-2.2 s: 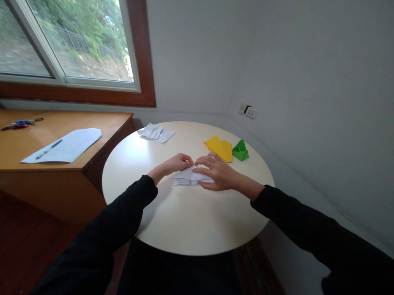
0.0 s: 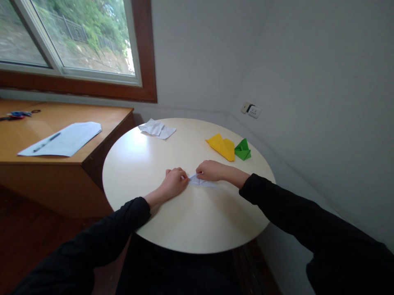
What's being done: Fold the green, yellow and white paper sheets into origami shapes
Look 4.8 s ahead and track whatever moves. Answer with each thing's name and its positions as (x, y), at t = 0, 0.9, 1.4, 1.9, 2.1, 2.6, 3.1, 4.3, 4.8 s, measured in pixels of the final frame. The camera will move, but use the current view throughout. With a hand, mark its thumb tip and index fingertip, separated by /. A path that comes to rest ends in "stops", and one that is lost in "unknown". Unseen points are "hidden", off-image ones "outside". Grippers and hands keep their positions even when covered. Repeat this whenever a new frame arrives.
white folded origami triangle: (198, 180) (196, 178) (192, 176) (199, 176) (196, 176) (191, 178) (191, 177) (192, 170) (193, 170)
left hand: (186, 178)/(187, 183) (189, 178)/(188, 173) (186, 172)/(188, 173) (192, 178)/(193, 179) (198, 177)/(195, 179) (199, 176)/(197, 173) unknown
right hand: (199, 176)/(201, 180) (200, 175)/(201, 177) (197, 173)/(194, 173) (203, 174)/(202, 179) (202, 177)/(202, 180) (204, 174)/(203, 176) (205, 175)/(205, 176) (195, 157)/(197, 153) (196, 158)/(196, 156)

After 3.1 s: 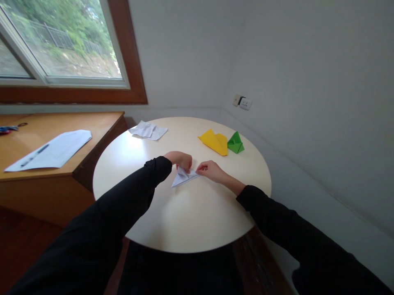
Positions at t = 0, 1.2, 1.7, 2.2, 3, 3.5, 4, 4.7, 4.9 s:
white folded origami triangle: (184, 176) (184, 169) (184, 168) (184, 168) (179, 164) (177, 159) (174, 156) (177, 166) (178, 168)
right hand: (197, 172)/(197, 174) (186, 156)/(188, 151) (186, 157)/(187, 154) (187, 156)/(188, 152) (175, 166)/(174, 158) (167, 179)/(163, 169) (192, 154)/(188, 158) stops

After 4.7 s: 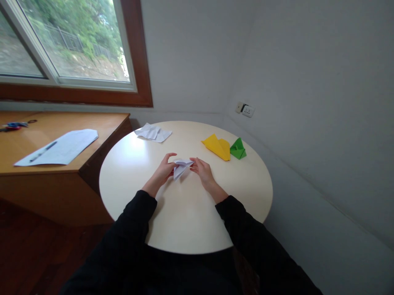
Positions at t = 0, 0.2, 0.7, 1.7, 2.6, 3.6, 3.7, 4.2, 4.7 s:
white folded origami triangle: (181, 168) (183, 170) (188, 168) (188, 164) (184, 170) (194, 174) (195, 174) (194, 170) (190, 164)
left hand: (179, 166)/(178, 156) (182, 165)/(183, 163) (186, 167)/(183, 169) (189, 169)/(190, 165) (185, 165)/(187, 167) (195, 171)/(199, 168) (197, 170)/(201, 168) (195, 168)/(200, 163) (192, 161)/(195, 157)
right hand: (195, 157)/(190, 159) (195, 157)/(190, 160) (196, 156)/(193, 156) (191, 163)/(202, 148) (187, 175)/(181, 160) (201, 178)/(193, 173) (200, 180)/(194, 173) (197, 175)/(192, 168) (192, 165)/(192, 166)

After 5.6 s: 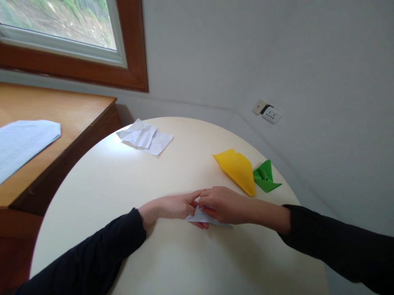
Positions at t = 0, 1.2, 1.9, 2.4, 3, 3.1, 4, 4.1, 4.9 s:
white folded origami triangle: (203, 216) (207, 195) (205, 184) (210, 189) (216, 193) stops
left hand: (197, 222)/(216, 195) (199, 198)/(201, 180) (197, 194)/(200, 175) (200, 198)/(206, 186) (207, 203)/(209, 193) (207, 203)/(210, 193) (207, 201)/(207, 191) (207, 201)/(206, 192) (200, 195)/(200, 187)
right hand: (204, 210)/(200, 215) (216, 198)/(208, 186) (220, 191)/(210, 184) (223, 192)/(217, 190) (225, 187)/(228, 193) (225, 186)/(229, 191) (228, 185)/(229, 186) (228, 185)/(229, 185) (227, 182)/(228, 181)

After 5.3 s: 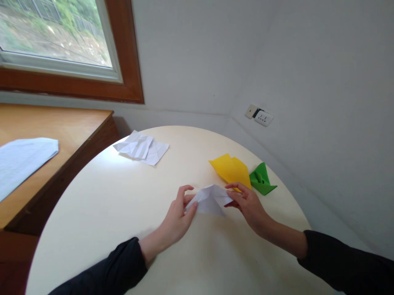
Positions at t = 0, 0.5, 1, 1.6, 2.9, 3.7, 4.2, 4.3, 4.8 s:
white folded origami triangle: (211, 200) (211, 198) (209, 197) (211, 197) (211, 190) (217, 205) (217, 206) (217, 206) (213, 206)
left hand: (197, 200)/(195, 191) (198, 202)/(196, 190) (197, 203)/(197, 192) (201, 209)/(205, 196) (199, 211)/(201, 193) (205, 209)/(207, 199) (214, 221)/(208, 203) (216, 221)/(208, 202) (212, 220)/(208, 199)
right hand: (225, 190)/(226, 189) (226, 191)/(228, 191) (227, 190)/(227, 187) (225, 193)/(225, 185) (227, 194)/(222, 187) (223, 217)/(214, 215) (218, 225)/(211, 226) (217, 224)/(212, 225) (221, 218)/(214, 218)

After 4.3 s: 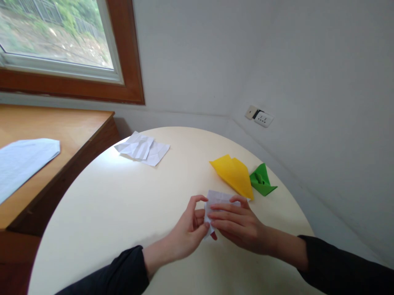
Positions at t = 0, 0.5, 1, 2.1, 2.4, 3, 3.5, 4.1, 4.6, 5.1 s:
white folded origami triangle: (217, 207) (214, 207) (213, 209) (210, 202) (209, 202) (209, 201) (208, 203) (208, 199) (208, 197) (206, 192)
left hand: (216, 222)/(209, 203) (212, 221)/(209, 200) (206, 230)/(215, 206) (205, 214)/(210, 210) (203, 216)/(207, 207) (198, 208)/(203, 210) (195, 212)/(204, 204) (196, 208)/(197, 209) (198, 206)/(199, 205) (196, 205)/(197, 201)
right hand: (218, 225)/(213, 226) (222, 219)/(214, 219) (226, 211)/(218, 209) (223, 211)/(216, 209) (225, 208)/(214, 205) (225, 209)/(213, 202) (226, 210)/(209, 202) (231, 205)/(219, 204) (228, 206)/(222, 203) (229, 202)/(225, 201)

